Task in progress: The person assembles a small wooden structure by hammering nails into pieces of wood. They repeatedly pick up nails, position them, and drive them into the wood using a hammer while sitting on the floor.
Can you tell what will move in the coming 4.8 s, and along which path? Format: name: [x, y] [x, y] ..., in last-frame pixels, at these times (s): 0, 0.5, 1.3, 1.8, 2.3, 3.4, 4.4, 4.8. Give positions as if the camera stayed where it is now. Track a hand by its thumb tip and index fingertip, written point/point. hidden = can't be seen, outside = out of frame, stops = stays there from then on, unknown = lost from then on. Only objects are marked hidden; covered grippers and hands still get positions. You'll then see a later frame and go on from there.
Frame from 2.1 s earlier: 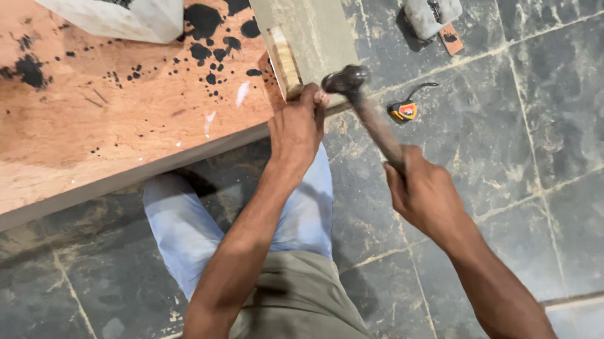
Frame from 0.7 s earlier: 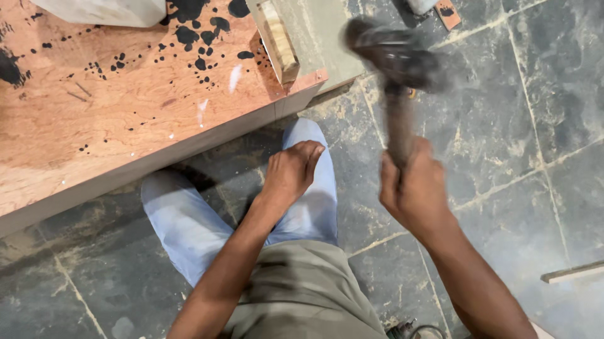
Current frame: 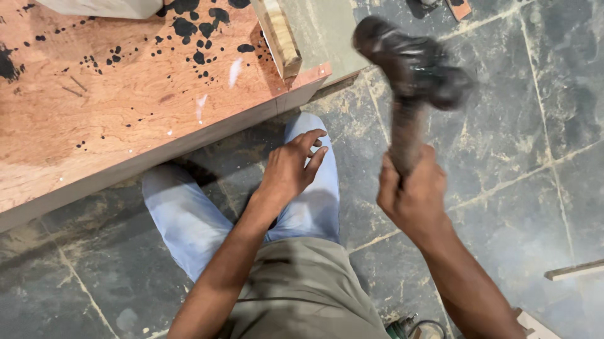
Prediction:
ball-peen hammer with wooden handle: [409, 113] [370, 147] [381, 191] stops
left hand: [324, 149]/[323, 133] [316, 159]/[311, 144] [361, 169]/[361, 144] [310, 155]/[305, 134] [318, 162]/[309, 162] [319, 178]/[319, 162] [293, 171]/[291, 156] [261, 137]/[275, 129]
right hand: [383, 152]/[400, 144] [370, 173]/[385, 159] [404, 132]/[375, 105] [341, 70]/[300, 87] [357, 74]/[329, 90] [376, 106]/[338, 98] [230, 2]/outside [295, 6]/outside

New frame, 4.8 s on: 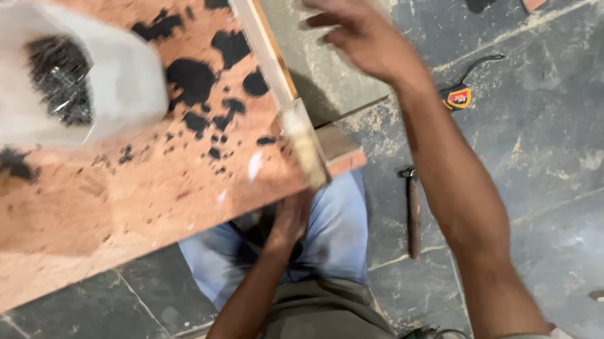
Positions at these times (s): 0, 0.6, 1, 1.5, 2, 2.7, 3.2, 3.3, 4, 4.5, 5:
ball-peen hammer with wooden handle: [412, 211] [412, 211] [412, 211] [412, 211] [412, 211] [416, 198] [409, 199] [418, 216] [398, 223] [413, 226] [370, 186]
left hand: [289, 173]/[303, 157] [277, 195]/[284, 201] [255, 214]/[269, 220] [254, 210]/[266, 205] [265, 208]/[275, 199] [301, 206]/[306, 212] [309, 186]/[317, 204] [314, 188]/[319, 204] [322, 200]/[328, 198] [325, 203]/[331, 201] [320, 204]/[326, 201]
right hand: [328, 36]/[300, 2] [326, 157]/[373, 130] [334, 149]/[384, 124] [303, 192]/[308, 155] [351, 179]/[359, 141] [405, 199]/[435, 194] [406, 222]/[431, 192] [415, 243]/[444, 236] [400, 259]/[408, 251] [392, 259]/[409, 235] [375, 221]/[380, 213]

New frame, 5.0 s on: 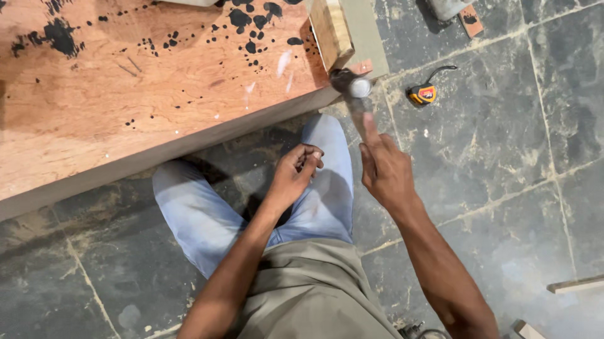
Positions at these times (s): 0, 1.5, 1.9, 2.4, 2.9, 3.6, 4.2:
ball-peen hammer with wooden handle: [365, 122] [253, 196] [232, 203] [199, 186] [378, 119] [383, 135] [392, 126]
left hand: [317, 156]/[321, 157] [256, 177]/[263, 180] [230, 179]/[234, 177] [194, 167]/[188, 150] [140, 47]/[144, 40] [100, 48]/[101, 43] [253, 93]/[249, 86]
right hand: [370, 155]/[379, 127] [326, 94]/[368, 69] [303, 118]/[311, 92] [245, 199]/[238, 164] [358, 146]/[362, 139] [366, 150]/[366, 147] [378, 149]/[395, 131]

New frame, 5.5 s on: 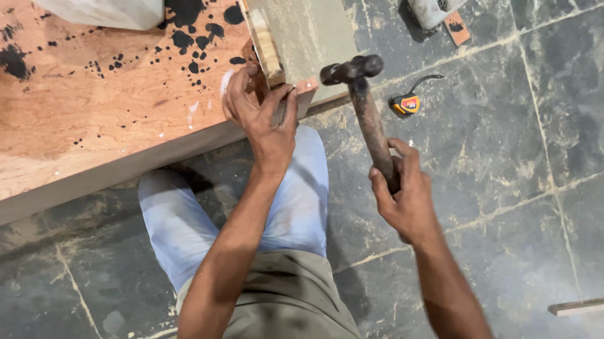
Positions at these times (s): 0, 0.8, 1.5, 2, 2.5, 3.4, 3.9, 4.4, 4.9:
ball-peen hammer with wooden handle: [371, 127] [347, 124] [341, 130] [404, 161] [343, 135] [373, 146] [337, 134] [281, 193] [166, 214]
left hand: [295, 96]/[289, 88] [301, 99]/[294, 91] [304, 149]/[300, 142] [309, 169]/[308, 159] [311, 171]/[312, 160] [306, 168]/[305, 155] [302, 170]/[302, 159] [304, 204]/[295, 171] [182, 199]/[178, 191]
right hand: [374, 169]/[391, 140] [373, 170]/[373, 123] [367, 178]/[372, 141] [370, 184]/[378, 177] [350, 182]/[363, 163] [354, 182]/[372, 167] [348, 176]/[362, 158] [320, 201]/[323, 183] [259, 124]/[299, 88]

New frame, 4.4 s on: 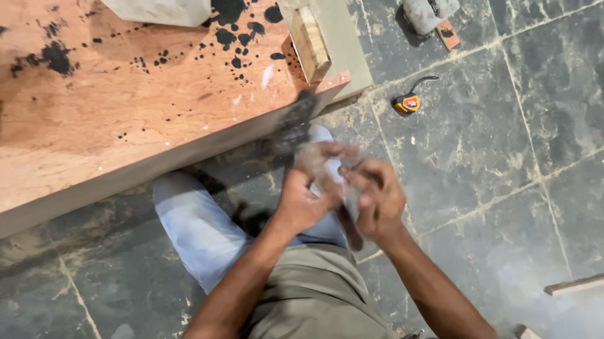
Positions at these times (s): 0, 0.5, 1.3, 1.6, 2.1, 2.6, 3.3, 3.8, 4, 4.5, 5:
ball-peen hammer with wooden handle: [319, 179] [208, 204] [210, 195] [207, 203] [210, 196] [186, 197] [187, 193] [240, 135] [254, 127] [250, 136] [283, 122]
left hand: [340, 189]/[332, 158] [222, 190]/[218, 183] [222, 189]/[215, 179] [219, 199]/[212, 188] [221, 189]/[215, 178] [201, 180]/[197, 172] [199, 178]/[196, 172] outside/[31, 129] outside [107, 95]/[95, 71] outside
right hand: [358, 184]/[359, 167] [291, 118]/[323, 84] [309, 74]/[322, 31] [330, 104]/[341, 87] [307, 117]/[299, 68] [250, 155]/[243, 102] [256, 146]/[252, 92] [230, 189]/[227, 162] [241, 182]/[241, 159] [234, 164]/[245, 152] [265, 153]/[273, 141]

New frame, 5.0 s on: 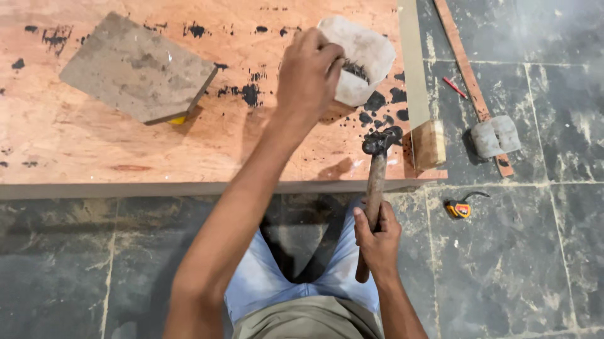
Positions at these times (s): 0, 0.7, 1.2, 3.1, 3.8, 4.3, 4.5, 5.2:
ball-peen hammer with wooden handle: [375, 193] [152, 199] [141, 141] outside outside stops
white plastic container of nails: [357, 58] [357, 58] [342, 70] outside outside outside outside hidden
grey-brown board offcut: [138, 69] [138, 69] [139, 72] outside outside outside outside hidden
left hand: [340, 62]/[338, 56] [174, 175]/[179, 182] [119, 99]/[133, 109] outside outside outside outside outside
right hand: [356, 212]/[363, 204] [392, 121]/[393, 115] [377, 81]/[370, 83] outside outside outside outside outside

